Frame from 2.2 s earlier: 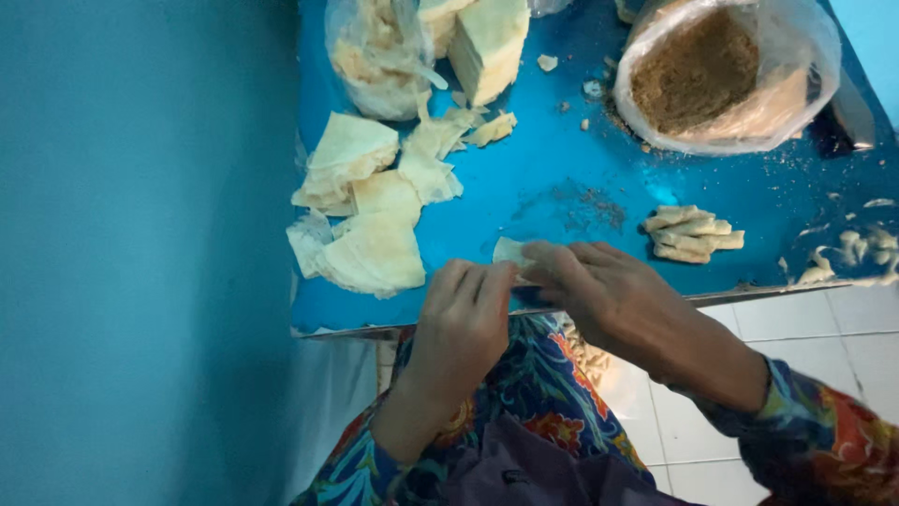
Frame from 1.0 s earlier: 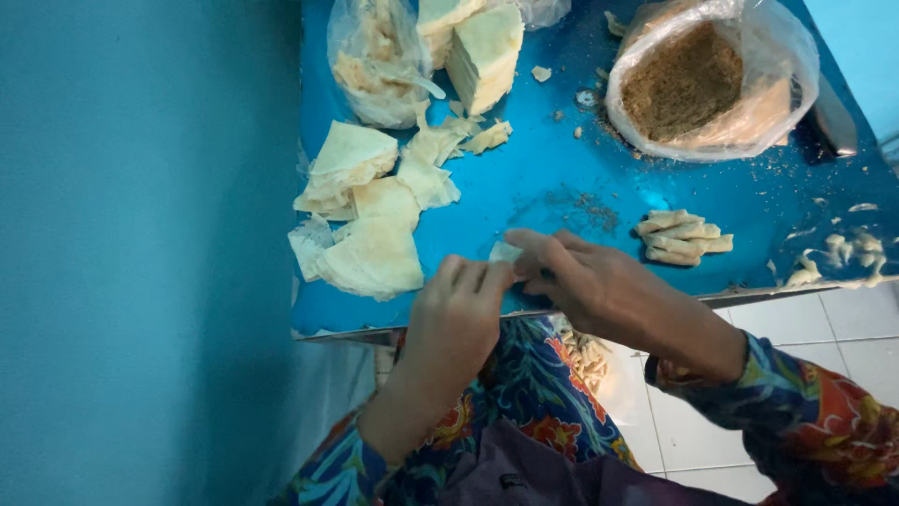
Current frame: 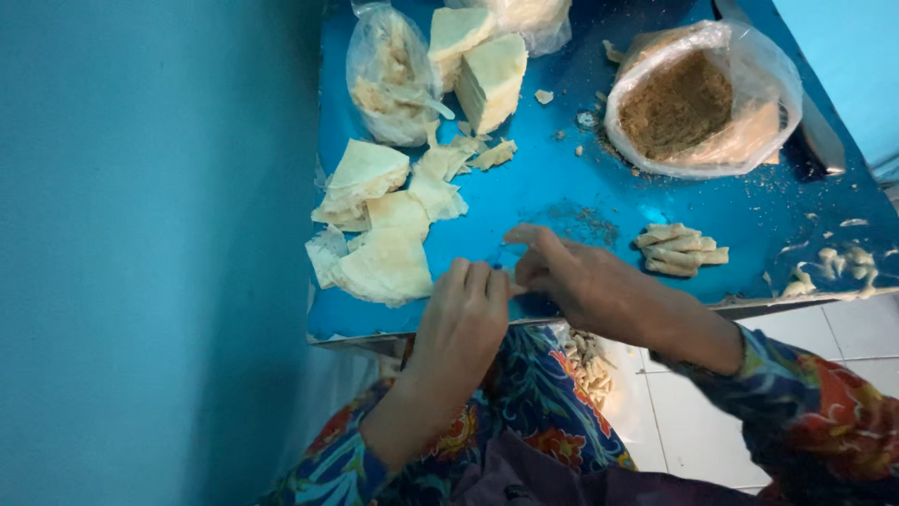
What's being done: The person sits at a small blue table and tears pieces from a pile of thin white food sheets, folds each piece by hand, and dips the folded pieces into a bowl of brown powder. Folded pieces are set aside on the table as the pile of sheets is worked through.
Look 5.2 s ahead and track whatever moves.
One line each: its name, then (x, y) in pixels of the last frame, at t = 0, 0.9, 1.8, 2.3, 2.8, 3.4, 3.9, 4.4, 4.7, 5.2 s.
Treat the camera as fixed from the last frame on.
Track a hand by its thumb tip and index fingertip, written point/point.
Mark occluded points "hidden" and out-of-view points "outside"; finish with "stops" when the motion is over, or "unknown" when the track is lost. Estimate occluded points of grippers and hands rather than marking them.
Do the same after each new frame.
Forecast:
thin wrapper rolled with filling: (514, 287) (526, 261) hidden hidden hidden hidden hidden hidden hidden hidden
bunch of finished rolls: (678, 250) (678, 250) (691, 244) (719, 376) (621, 339) hidden hidden hidden hidden hidden
thin wrapper for a filled roll: hidden hidden hidden (361, 241) (358, 253) (427, 255) (501, 291) (551, 224) (544, 264) (530, 276)
left hand: (495, 292)/(489, 288) (390, 270)/(378, 234) (386, 267)/(382, 259) (348, 256)/(342, 253) (341, 258)/(347, 250) (408, 241)/(413, 233) (468, 264)/(468, 238) (517, 246)/(525, 232) (521, 294)/(533, 281) (512, 304)/(531, 286)
right hand: (534, 290)/(512, 241) (534, 272)/(532, 211) (666, 246)/(681, 200) (770, 350)/(694, 317) (605, 323)/(624, 309) (614, 388)/(598, 368) (540, 276)/(551, 213) (591, 218)/(598, 165) (775, 280)/(746, 247) outside/(845, 290)

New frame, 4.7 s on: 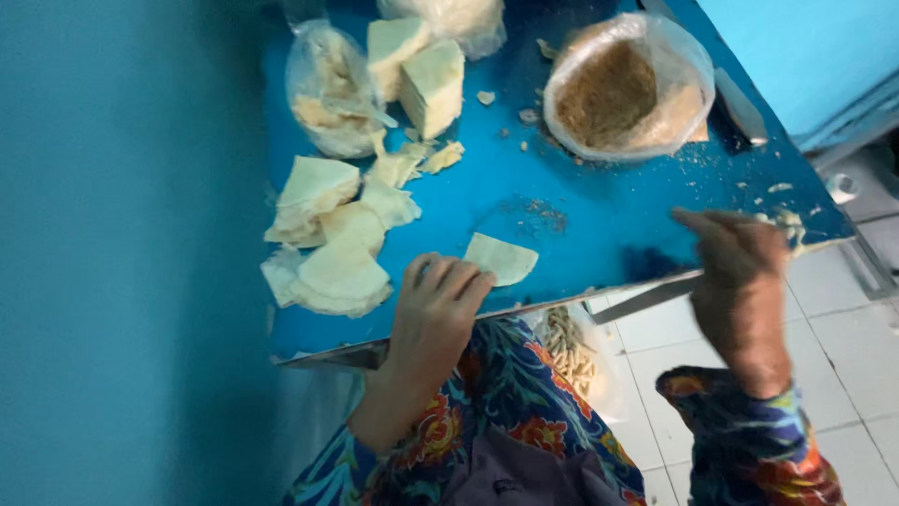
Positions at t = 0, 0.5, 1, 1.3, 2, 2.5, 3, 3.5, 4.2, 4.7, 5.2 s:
left hand: (477, 290)/(486, 276) (469, 300)/(484, 281) (467, 307)/(479, 284) (466, 313)/(476, 288) (465, 315)/(474, 290) (462, 310)/(469, 291) (462, 315)/(472, 294) (465, 308)/(458, 287) (464, 299)/(456, 290) (451, 300)/(453, 292) (467, 301)/(466, 291)
right hand: (707, 248)/(677, 221) (828, 290)/(776, 251) (783, 268)/(729, 239) (530, 270)/(476, 250) (536, 289)/(499, 265) (547, 288)/(492, 278) (613, 127)/(599, 111) (569, 121)/(569, 97) (474, 287)/(457, 267) (518, 264)/(496, 219) (533, 281)/(492, 226)

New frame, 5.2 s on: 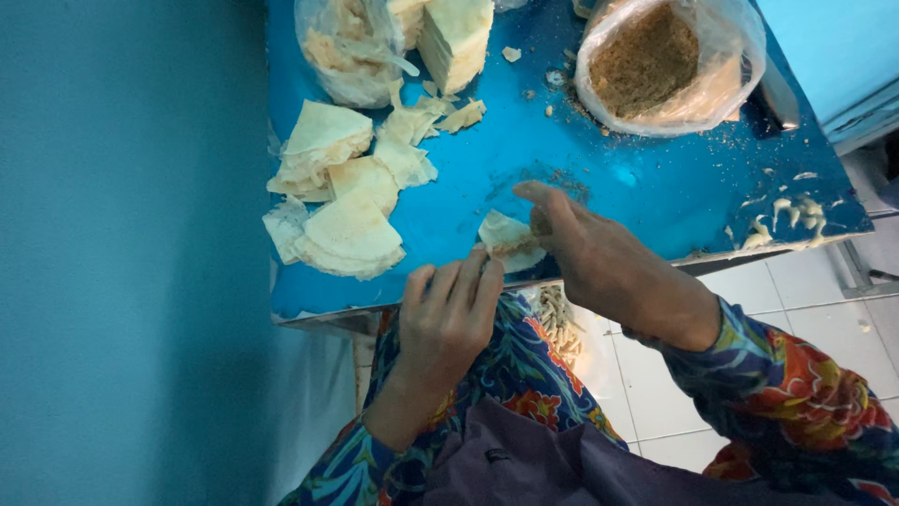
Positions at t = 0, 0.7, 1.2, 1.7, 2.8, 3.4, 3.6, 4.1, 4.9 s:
thin wrapper for a filled roll: (510, 242) (497, 226) (499, 223) (502, 232) (493, 205) (477, 221) (474, 223) (467, 227) (488, 227)
small stack of wrapper sheets: (351, 235) (351, 235) (351, 235) (351, 235) (351, 235) (351, 235) (378, 250) (512, 207) (584, 163)
left hand: (488, 270)/(489, 260) (493, 252)/(495, 243) (490, 261)/(493, 243) (487, 223)/(483, 224) (467, 216)/(429, 168) (363, 226)/(354, 209) (358, 231)/(353, 219) (440, 243)/(422, 190) (477, 239)/(482, 220)
right hand: (559, 254)/(524, 192) (523, 257)/(501, 201) (535, 250)/(501, 193) (517, 229)/(483, 159) (530, 245)/(492, 155) (482, 235)/(456, 164) (457, 238)/(429, 148) (515, 206)/(493, 96) (561, 174)/(581, 83)

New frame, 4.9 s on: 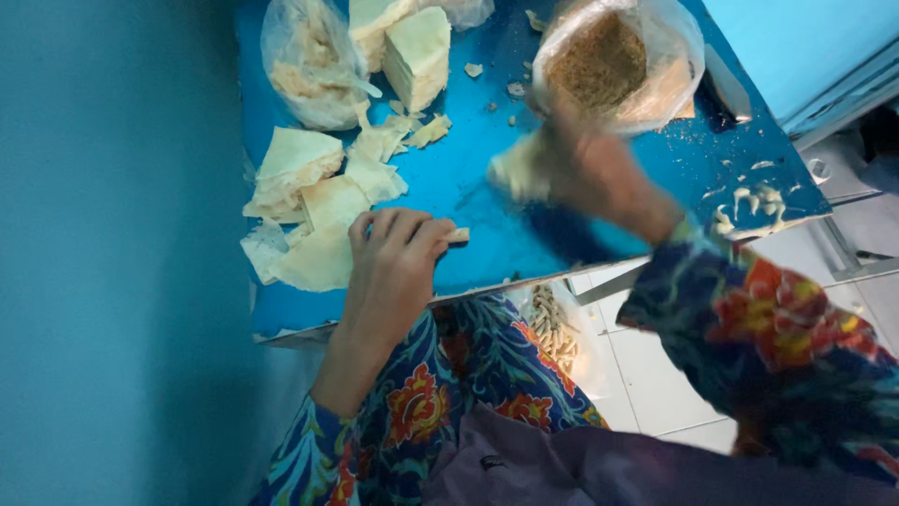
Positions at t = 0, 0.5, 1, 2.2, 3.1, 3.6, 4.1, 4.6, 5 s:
thin wrapper for a filled roll: (454, 235) (573, 260) (650, 204) (631, 200) stops
small stack of wrapper sheets: (521, 169) (628, 131) (649, 122) (490, 222) (489, 247) (504, 252) (563, 223) stops
single speckled wrapper sheet: hidden hidden hidden hidden (430, 250) (420, 269) (435, 223) (478, 220) (458, 246)
left hand: (445, 247)/(448, 229) (553, 269)/(571, 254) (647, 206)/(634, 203) (360, 257)/(346, 218) (453, 247)/(465, 225) (409, 256)/(433, 249) (430, 217)/(428, 196) (469, 203)/(464, 202) (448, 237)/(425, 220)
right hand: (518, 180)/(524, 94) (649, 147)/(655, 77) (675, 123)/(712, 20) (511, 207)/(509, 160) (509, 236)/(504, 195) (526, 243)/(527, 191) (586, 208)/(592, 160) (592, 206)/(599, 160) (587, 212)/(594, 168)

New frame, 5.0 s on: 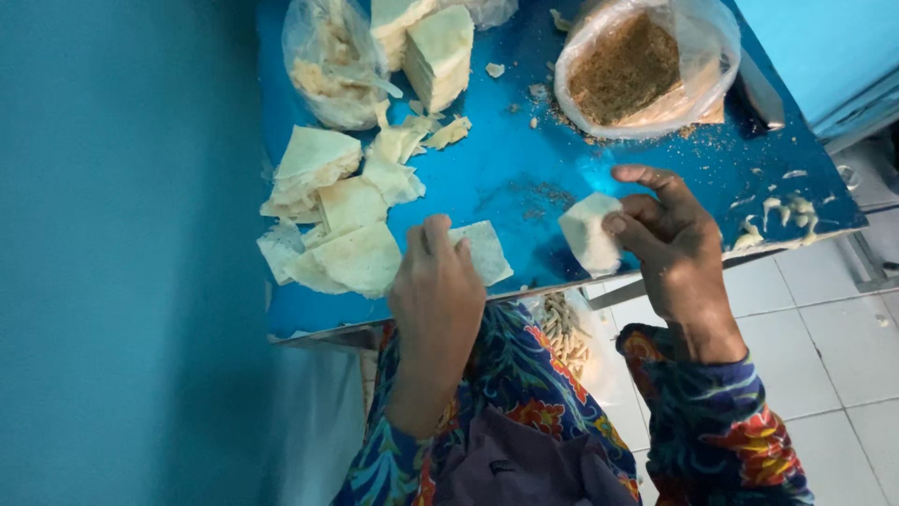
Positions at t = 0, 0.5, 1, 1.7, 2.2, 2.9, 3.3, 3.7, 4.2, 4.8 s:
small stack of wrapper sheets: (591, 232) (527, 248) (513, 260) (513, 260) (492, 250) (361, 225) stops
single speckled wrapper sheet: (479, 253) (455, 250) (455, 250) (455, 250) (455, 250) (455, 250) (497, 270) (506, 268) (515, 266) (515, 266)
single translucent wrapper sheet: hidden hidden hidden hidden (528, 245) (633, 163) (590, 197) (445, 205) (462, 219) (462, 219)
left hand: (467, 243)/(444, 225) (514, 258)/(509, 237) (507, 265)/(507, 264) (504, 275)/(505, 268) (501, 263)/(475, 254) (357, 236)/(335, 211) (503, 295)/(484, 276) (519, 299)/(518, 272) (510, 303)/(503, 264) (506, 302)/(500, 271)
right hand: (613, 221)/(621, 175) (559, 262)/(560, 190) (532, 260)/(548, 196) (533, 262)/(549, 205) (552, 249)/(553, 197) (644, 177)/(691, 117) (594, 185)/(613, 110) (458, 228)/(445, 152) (764, 221)/(718, 194) (833, 236)/(780, 239)

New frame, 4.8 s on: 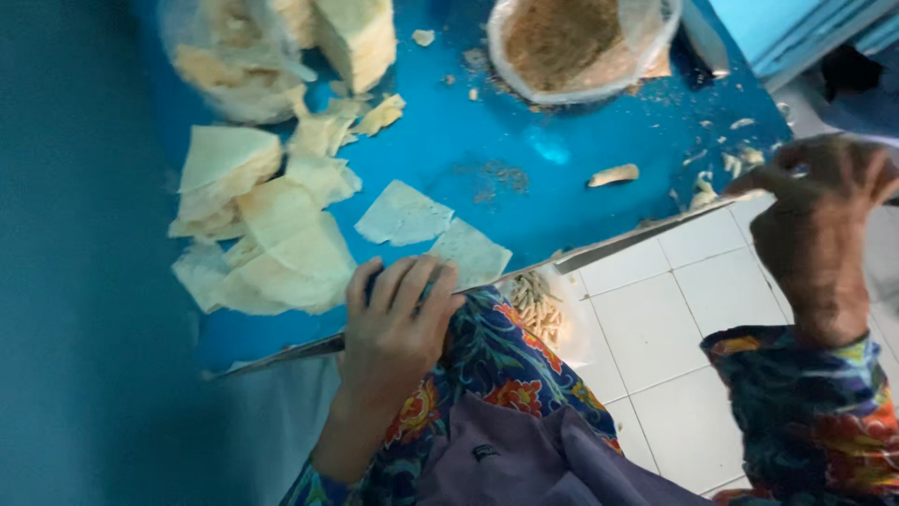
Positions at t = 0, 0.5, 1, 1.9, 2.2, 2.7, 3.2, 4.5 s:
single translucent wrapper sheet: (403, 215) (406, 209) (369, 206) stops
torn yellowish wrapper scrap: (379, 115) (379, 115) (379, 115) (379, 115) (379, 115) (363, 125) (386, 149) (371, 76)
left hand: (462, 299)/(450, 268) (403, 249)/(412, 227) (406, 289)/(412, 255) (443, 304)/(436, 283) (441, 308)/(422, 294) (402, 290)/(393, 279) (380, 188)/(323, 149) (314, 108)/(303, 78)
right hand: (783, 187)/(733, 195) (534, 237)/(462, 227) (511, 244)/(449, 233) (584, 234)/(525, 246) (515, 188)/(489, 175) (369, 121)/(332, 94) (381, 143)/(364, 89) (383, 84)/(356, 7)

